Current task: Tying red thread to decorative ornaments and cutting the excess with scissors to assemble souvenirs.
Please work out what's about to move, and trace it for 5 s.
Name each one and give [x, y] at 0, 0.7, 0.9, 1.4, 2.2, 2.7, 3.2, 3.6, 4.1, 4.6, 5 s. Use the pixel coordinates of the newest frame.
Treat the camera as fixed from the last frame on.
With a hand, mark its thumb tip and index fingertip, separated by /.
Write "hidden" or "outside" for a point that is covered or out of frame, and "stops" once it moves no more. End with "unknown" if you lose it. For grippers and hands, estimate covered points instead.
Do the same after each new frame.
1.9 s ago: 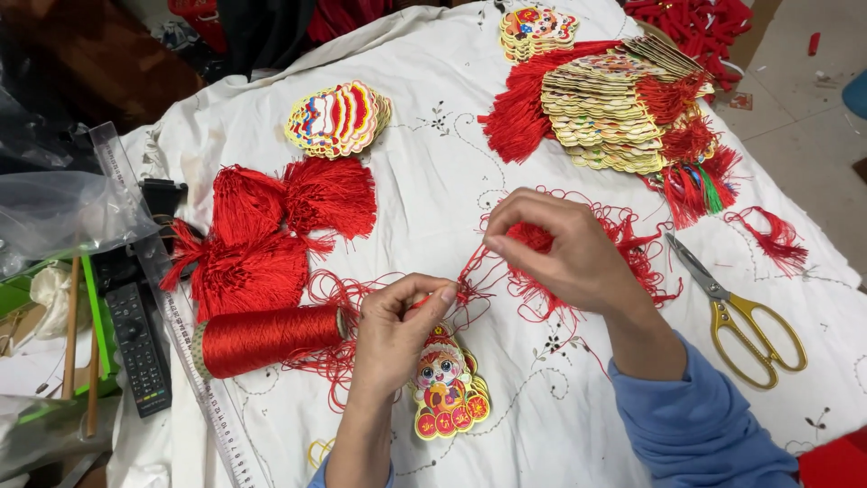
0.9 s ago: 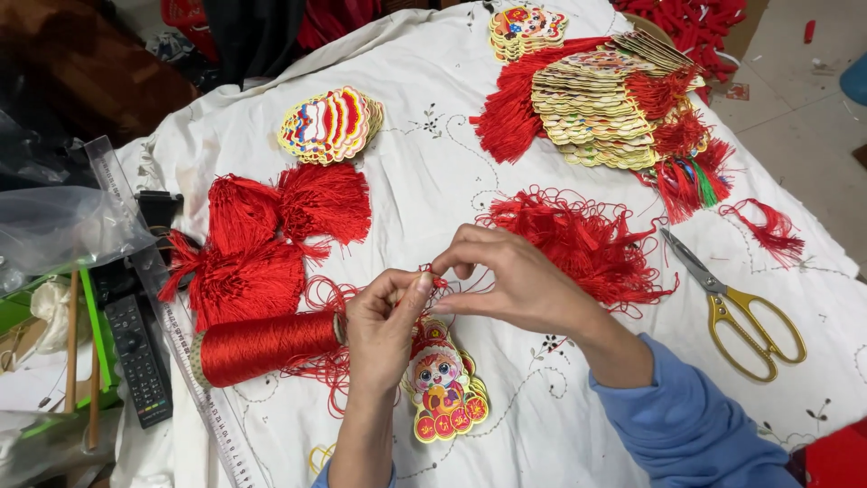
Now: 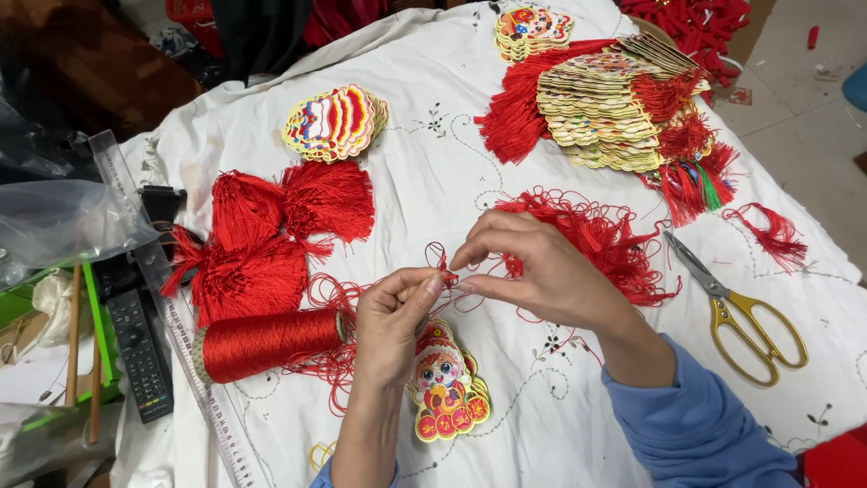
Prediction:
gold-handled scissors: [732, 305] [732, 305] [732, 305] [732, 305] [766, 314] [608, 410] [545, 361] [553, 360] [609, 416] stops
red thread strands: [446, 275] [459, 271] [477, 262] [481, 285] [478, 302] [482, 298] [488, 305] [494, 312] [406, 292] [466, 277] [438, 245]
left hand: [437, 280]/[441, 273] [433, 280]/[438, 275] [442, 284]/[451, 285] [446, 298]/[447, 301] [454, 290]/[460, 285] [454, 285]/[445, 275] [478, 294]/[467, 287] [485, 297]/[472, 293] [417, 274]/[405, 241] [453, 291]/[452, 257] [405, 268]/[409, 265]
right hand: [461, 285]/[457, 271] [489, 261]/[473, 260] [513, 243]/[500, 240] [578, 240]/[560, 228] [755, 338]/[759, 291] [626, 432]/[556, 400] [571, 381]/[498, 345] [572, 377]/[508, 352] [623, 419]/[602, 391] [470, 271]/[467, 264] [491, 193]/[484, 191]

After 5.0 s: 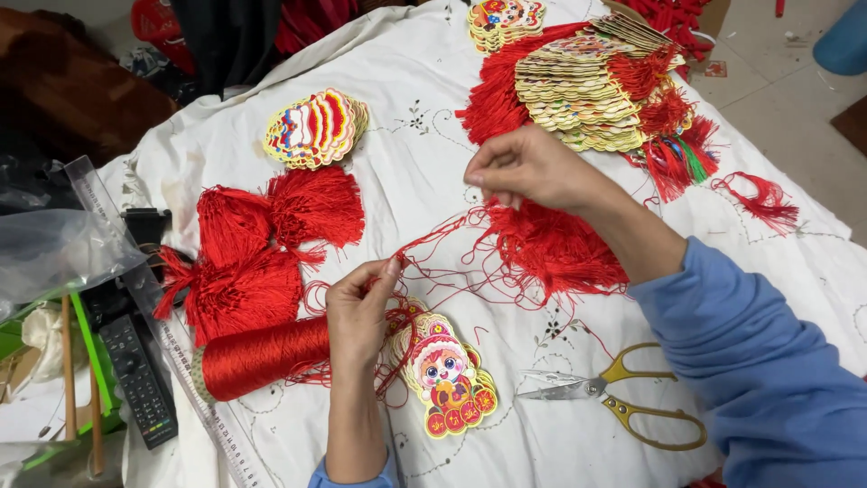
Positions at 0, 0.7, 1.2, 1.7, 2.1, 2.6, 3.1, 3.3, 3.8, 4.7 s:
red thread strands: [427, 240] [374, 236] [367, 247] [368, 239] [380, 189] [365, 236] [357, 191] [370, 202] [385, 192] [357, 284]
left hand: [397, 266]/[400, 263] [351, 265]/[366, 265] [345, 264]/[346, 251] [373, 263]/[351, 234] [364, 260]/[371, 255] [321, 262]/[336, 257] [232, 289]/[249, 282] [236, 288]/[255, 279] [236, 290]/[249, 275] [266, 277]/[258, 249]
right hand: [474, 183]/[468, 182] [486, 137]/[488, 142] [471, 53]/[469, 45] [367, 227]/[363, 227] [394, 65]/[391, 69] [434, 103]/[420, 94] [468, 133]/[467, 131] [507, 84]/[504, 88] [556, 25]/[557, 12] [463, 151]/[462, 152]

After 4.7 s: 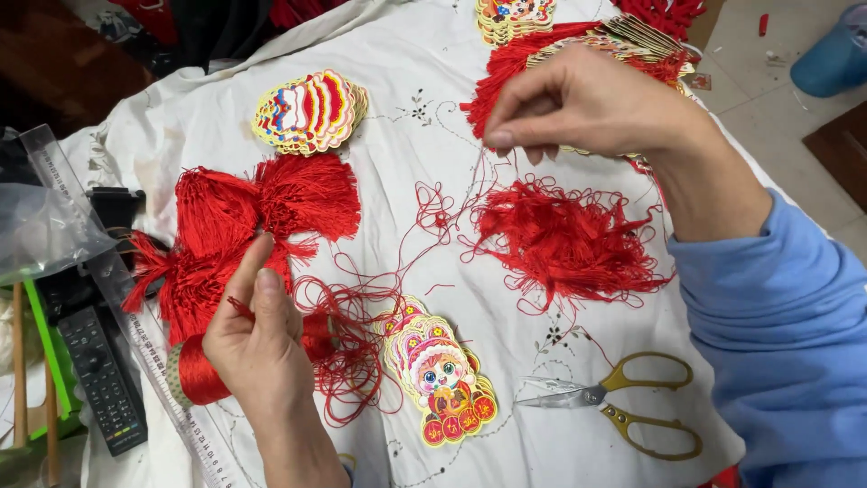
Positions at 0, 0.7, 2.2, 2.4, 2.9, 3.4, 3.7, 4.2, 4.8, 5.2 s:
pile of tangled red thread loops: [562, 241] [563, 236] [603, 202] stops
stack of cartoon child paper ornaments: [442, 377] [442, 377] [442, 377] [444, 378] [455, 413] [474, 445] stops
red thread strands: [366, 285] [225, 330] [423, 300] [356, 297] [332, 299] [502, 306] [523, 321] [544, 302] [574, 307] [560, 312]
left hand: [265, 274]/[255, 241] [250, 290]/[238, 255] [466, 315]/[399, 224] [394, 296]/[325, 223] [373, 292]/[301, 224] [484, 306]/[478, 235] [540, 343]/[497, 243] [507, 326]/[510, 302] [505, 334]/[508, 340] [510, 338]/[505, 317]
right hand: [488, 146]/[485, 148] [529, 282]/[510, 244] [501, 319]/[482, 308] [435, 335]/[425, 308] [425, 400]/[421, 329] [502, 354]/[488, 293] [513, 338]/[508, 304] [586, 292]/[582, 280] [649, 291]/[649, 276] [658, 449]/[637, 393]

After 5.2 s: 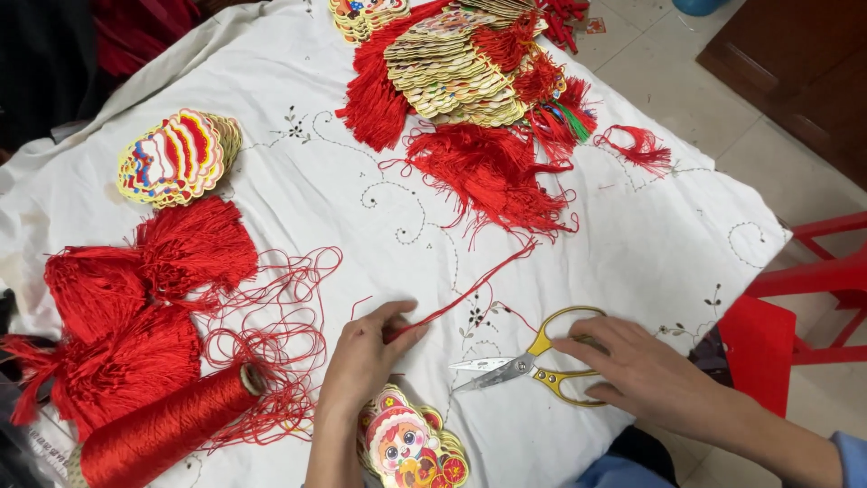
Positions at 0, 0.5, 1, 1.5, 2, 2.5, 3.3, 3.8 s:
gold-handled scissors: [538, 362] [555, 382] [477, 368] [482, 368] [489, 310] [484, 307] [555, 217] [508, 383]
red thread strands: [467, 291] [471, 289] [475, 286] [476, 282] [456, 311] [457, 320] [476, 284] [477, 281]
left hand: [423, 331]/[419, 310] [406, 330]/[415, 338] [423, 325]/[420, 337] [423, 326]/[423, 336] [445, 323]/[453, 330] [451, 317]/[472, 325] [408, 335]/[410, 347] [426, 327]/[424, 345]
right hand: [589, 393]/[558, 347] [589, 432]/[546, 371] [493, 380]/[450, 385] [484, 374]/[461, 389] [471, 342]/[470, 294] [461, 324]/[471, 291] [547, 242]/[555, 203] [523, 382]/[483, 404]

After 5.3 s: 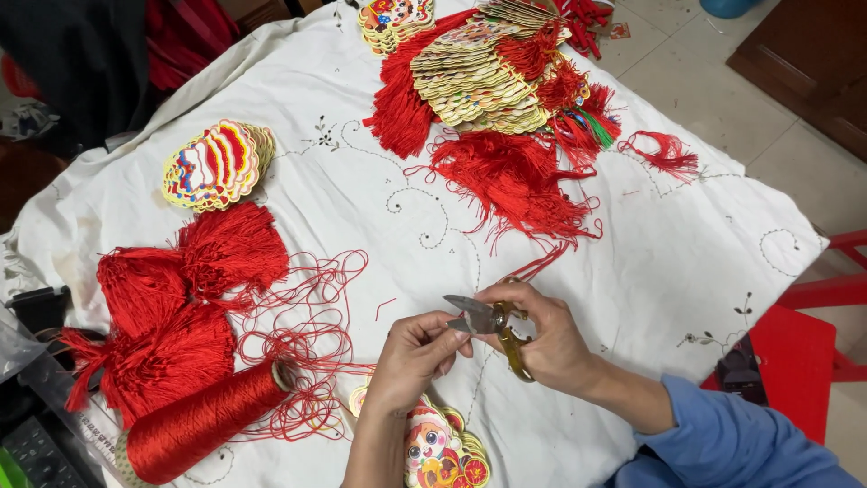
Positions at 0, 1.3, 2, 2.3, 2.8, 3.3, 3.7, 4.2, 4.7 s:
gold-handled scissors: [501, 321] [564, 360] [507, 370] [526, 327] [511, 323] [567, 234] [578, 223] [551, 237] [454, 296]
red thread strands: [473, 325] [492, 293] [495, 289] [485, 299] [471, 321] [488, 295] [495, 290] [490, 296] [455, 324]
left hand: [465, 329]/[468, 336] [433, 339]/[433, 352] [442, 342]/[446, 350] [450, 345]/[456, 349] [469, 338]/[476, 345] [425, 332]/[431, 329] [429, 339]/[433, 340] stops
right hand: [478, 334]/[483, 300] [578, 387]/[535, 359] [513, 371]/[484, 387] [501, 366]/[492, 319] [478, 343]/[488, 303] [548, 262]/[557, 228] [566, 248]/[574, 218] [555, 257]/[544, 229] [480, 303]/[447, 284]

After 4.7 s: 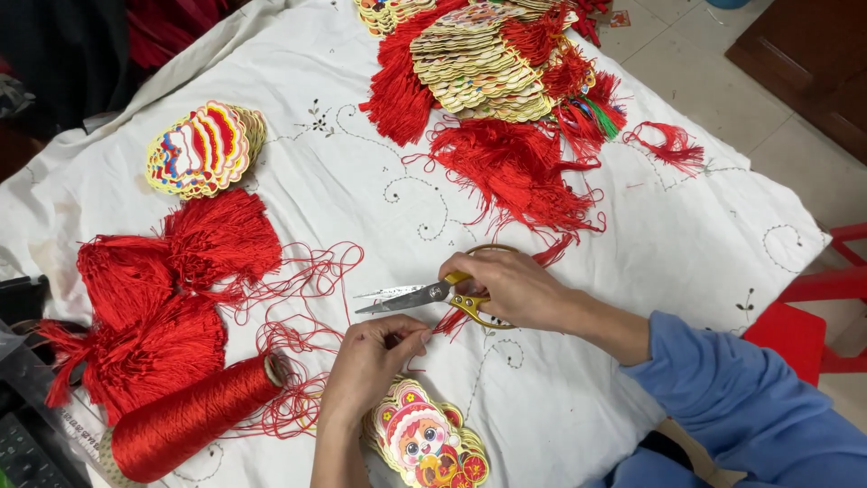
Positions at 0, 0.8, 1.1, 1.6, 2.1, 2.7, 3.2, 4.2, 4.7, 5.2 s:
gold-handled scissors: [452, 290] [546, 228] [578, 215] [572, 220] [578, 345] [501, 368] [527, 320] [552, 251] [584, 214] [608, 274]
red thread strands: [454, 320] [491, 292] [496, 288] [494, 288] [494, 287] [504, 282] [491, 293] [475, 299] [494, 287] [493, 289]
left hand: [428, 334]/[431, 341] [413, 335]/[420, 328] [412, 335]/[420, 328] [415, 335]/[416, 332] [417, 331]/[419, 331] [437, 331]/[441, 337] [436, 330]/[438, 338] [415, 326]/[421, 319] [411, 335]/[415, 337] [421, 333]/[422, 342]
right hand: [480, 297]/[446, 278] [542, 251]/[537, 228] [570, 240]/[570, 217] [574, 239]/[565, 213] [609, 358]/[538, 357] [513, 353]/[475, 392] [501, 364]/[493, 320] [528, 278]/[535, 245] [570, 240]/[578, 211] [601, 300]/[569, 275]

